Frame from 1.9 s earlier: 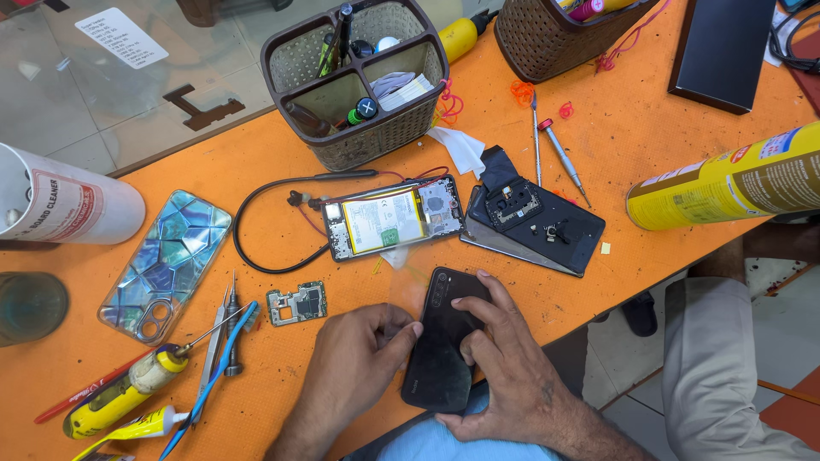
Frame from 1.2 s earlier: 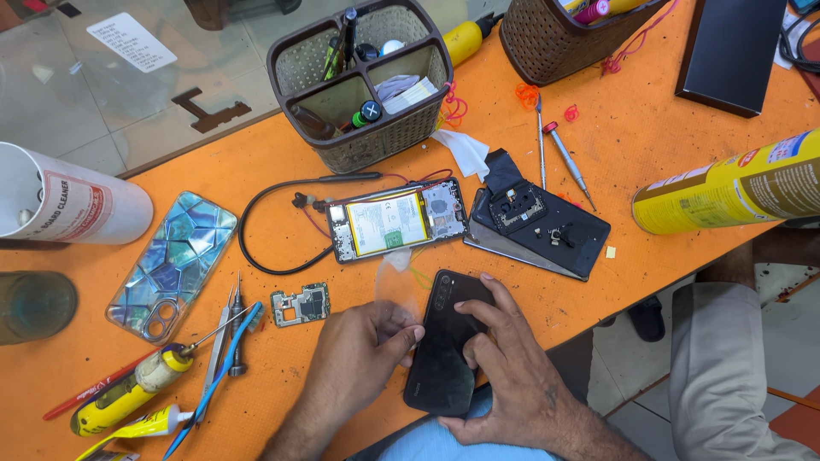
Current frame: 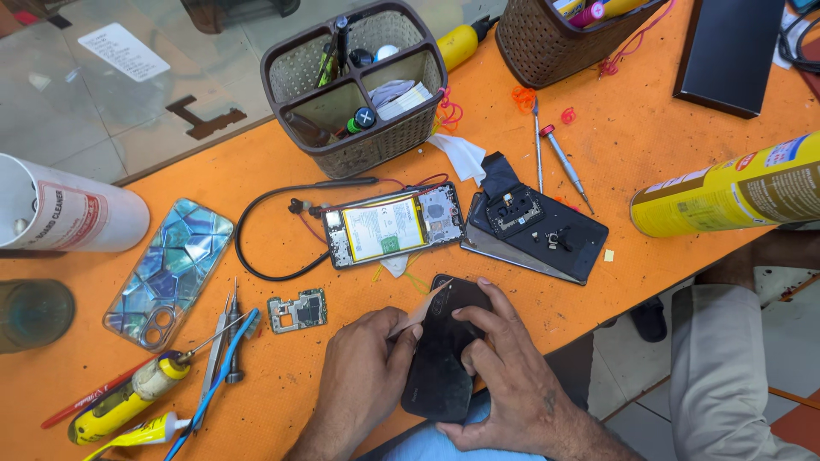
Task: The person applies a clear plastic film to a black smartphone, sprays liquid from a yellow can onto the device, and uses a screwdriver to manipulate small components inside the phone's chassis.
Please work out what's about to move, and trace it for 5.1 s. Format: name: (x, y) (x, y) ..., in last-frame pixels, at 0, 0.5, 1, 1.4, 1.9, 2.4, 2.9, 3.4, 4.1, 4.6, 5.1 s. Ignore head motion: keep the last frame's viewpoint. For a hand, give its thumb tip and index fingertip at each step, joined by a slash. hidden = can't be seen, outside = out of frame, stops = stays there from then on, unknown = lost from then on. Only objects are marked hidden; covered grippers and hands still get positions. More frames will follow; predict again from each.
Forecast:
clear plastic film: (418, 311) (413, 283) (381, 284) (409, 317) (431, 373) (419, 379) (413, 382) (407, 362) (378, 333) (405, 287) (397, 288)
left hand: (415, 330)/(406, 331) (416, 320)/(408, 326) (404, 323)/(408, 323) (436, 377)/(431, 350) (374, 379)/(372, 360) (454, 422)/(474, 411) (405, 389)/(398, 370) (407, 396)/(403, 381) (386, 368)/(384, 358) (401, 320)/(396, 320) (413, 338)/(401, 322)
right hand: (445, 419)/(474, 372) (444, 418)/(475, 371) (440, 427)/(472, 367) (453, 378)/(454, 355) (490, 365)/(471, 371) (472, 362)/(468, 383) (449, 384)/(445, 347) (429, 370)/(424, 298) (490, 329)/(499, 284) (474, 346)/(478, 292) outside

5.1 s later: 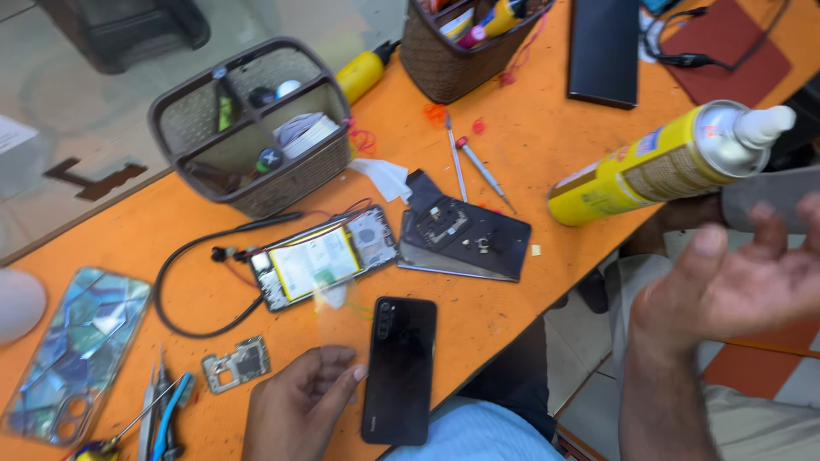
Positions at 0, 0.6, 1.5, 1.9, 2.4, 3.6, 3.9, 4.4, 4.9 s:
clear plastic film: (338, 320) (339, 318) (341, 311) (340, 309) (348, 317) (363, 308) (365, 306) (359, 292) (343, 290)
yellow spray can: (660, 168) (615, 260) (458, 363) (604, 239) (627, 195) (604, 201) stops
left hand: (361, 368)/(348, 353) (348, 371)/(343, 341) (338, 369)/(338, 337) (343, 362)/(342, 348) (356, 365)/(353, 366) (360, 351)/(355, 361) (360, 349)/(353, 361) (362, 351)/(356, 358) (357, 331)/(360, 346)
right hand: (698, 232)/(818, 227) (582, 285)/(647, 218) (389, 405)/(350, 347) (591, 229)/(627, 195) (642, 183)/(669, 158) (405, 450)/(398, 337) stops

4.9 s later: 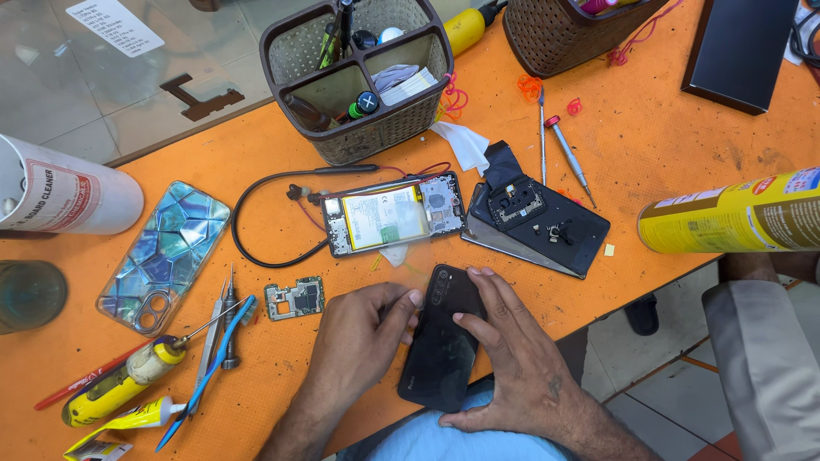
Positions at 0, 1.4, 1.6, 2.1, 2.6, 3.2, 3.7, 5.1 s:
clear plastic film: (409, 254) (375, 295) (377, 291) (404, 247) (425, 246) (434, 234) (438, 223) (438, 215)
yellow spray can: (737, 215) (737, 215) (737, 215) (737, 215) (737, 215) (737, 215) (737, 215) (538, 295)
left hand: (416, 297)/(414, 312) (394, 330)/(390, 322) (395, 328)/(393, 321) (414, 291)/(410, 292) (423, 295)/(415, 297) (430, 282)/(420, 284) (430, 271)/(420, 275) (410, 271)/(410, 244)
right hand: (441, 422)/(459, 313) (440, 415)/(457, 332) (442, 412)/(460, 336) (441, 411)/(465, 343) (441, 413)/(465, 344) (442, 411)/(468, 345) (438, 417)/(461, 341) (471, 318)/(430, 249)

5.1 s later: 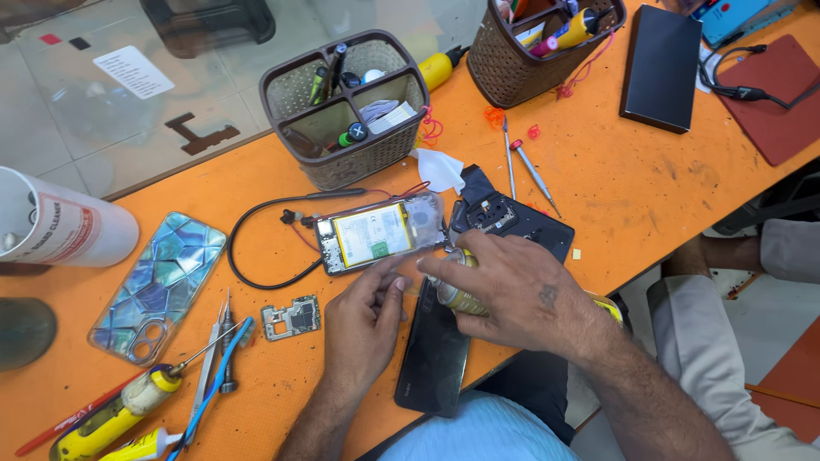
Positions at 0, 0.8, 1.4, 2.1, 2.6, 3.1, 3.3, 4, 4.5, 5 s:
clear plastic film: (424, 230) (423, 229) (423, 232) (425, 236) (414, 261) (429, 258) (439, 255) (395, 256) (388, 285) (381, 293)
yellow spray can: (519, 295) (513, 283) (713, 202) (673, 217) stops
left hand: (402, 283)/(400, 260) (402, 283)/(400, 258) (407, 283)/(405, 274) (415, 284)/(408, 287) (410, 302)/(401, 307) (417, 290)/(409, 293) (420, 290)/(412, 288) (405, 298)/(395, 303) (386, 338)/(381, 335) (379, 344)/(374, 339)
right hand: (462, 320)/(422, 257) (478, 302)/(455, 237) (699, 194)/(816, 169) (443, 428)/(453, 327) (445, 434)/(454, 348) (445, 436)/(457, 352) (448, 433)/(457, 349) (426, 416)/(453, 304) (458, 394)/(423, 327) (431, 389)/(432, 316)

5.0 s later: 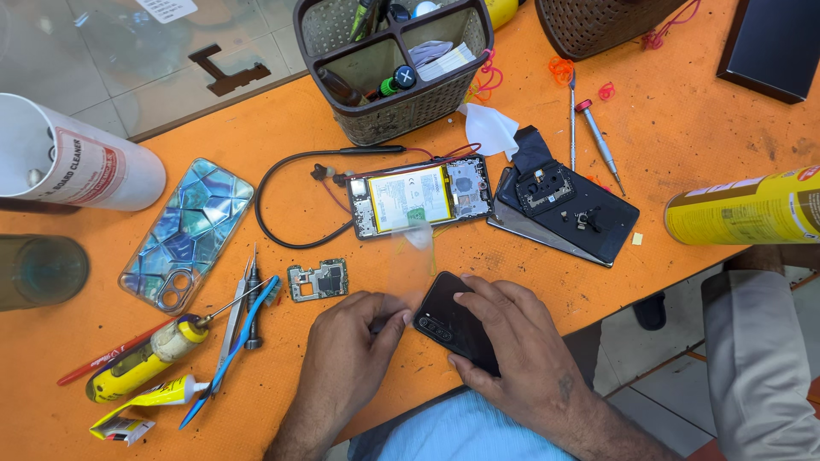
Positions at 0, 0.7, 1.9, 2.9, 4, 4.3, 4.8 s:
clear plastic film: (410, 262) (448, 235) (372, 279) (370, 271) stops
black phone back cover: hidden hidden hidden (473, 324) (505, 304) (507, 304) (513, 306)
left hand: (404, 316)/(399, 309) (429, 279)/(422, 278) (384, 315)/(359, 267) (428, 350)/(408, 305) (429, 324)/(416, 270) (445, 287)/(454, 256) (450, 284)/(454, 270)
right hand: (455, 369)/(463, 295) (455, 364)/(464, 296) (463, 361)/(471, 295) (482, 367)/(485, 293) (525, 324)/(504, 294) (522, 320)/(500, 290) (475, 347)/(480, 324)

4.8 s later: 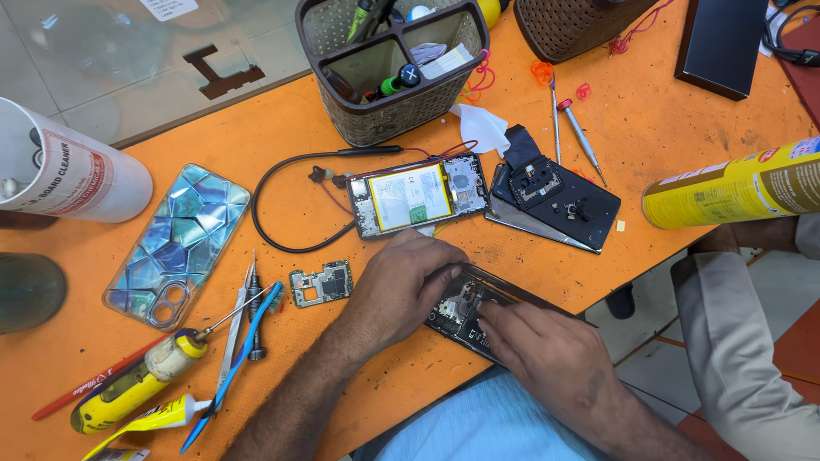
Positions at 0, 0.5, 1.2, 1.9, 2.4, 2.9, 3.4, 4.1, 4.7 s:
black smartphone: (477, 319) (469, 316) (466, 315) (489, 324) (493, 323) (478, 318) (472, 321) (461, 341) (467, 333)
black phone back cover: (519, 293) (520, 285) (520, 287) (524, 283) (529, 265) (529, 260) (538, 256) (456, 263) (447, 263)
left hand: (457, 276)/(459, 262) (456, 271)/(455, 260) (457, 269)/(456, 259) (454, 269)/(454, 257) (458, 266)/(454, 244) (560, 384)/(555, 323) (539, 406)/(545, 334) (529, 387)/(508, 321) (345, 346)/(324, 338)
right hand: (485, 336)/(489, 312) (465, 308)/(477, 298) (466, 301)/(481, 304) (555, 297)/(561, 274) (565, 272)/(566, 262) (570, 264)/(571, 250) (579, 265)/(577, 249) (488, 253)/(482, 228) (491, 286)/(491, 259)

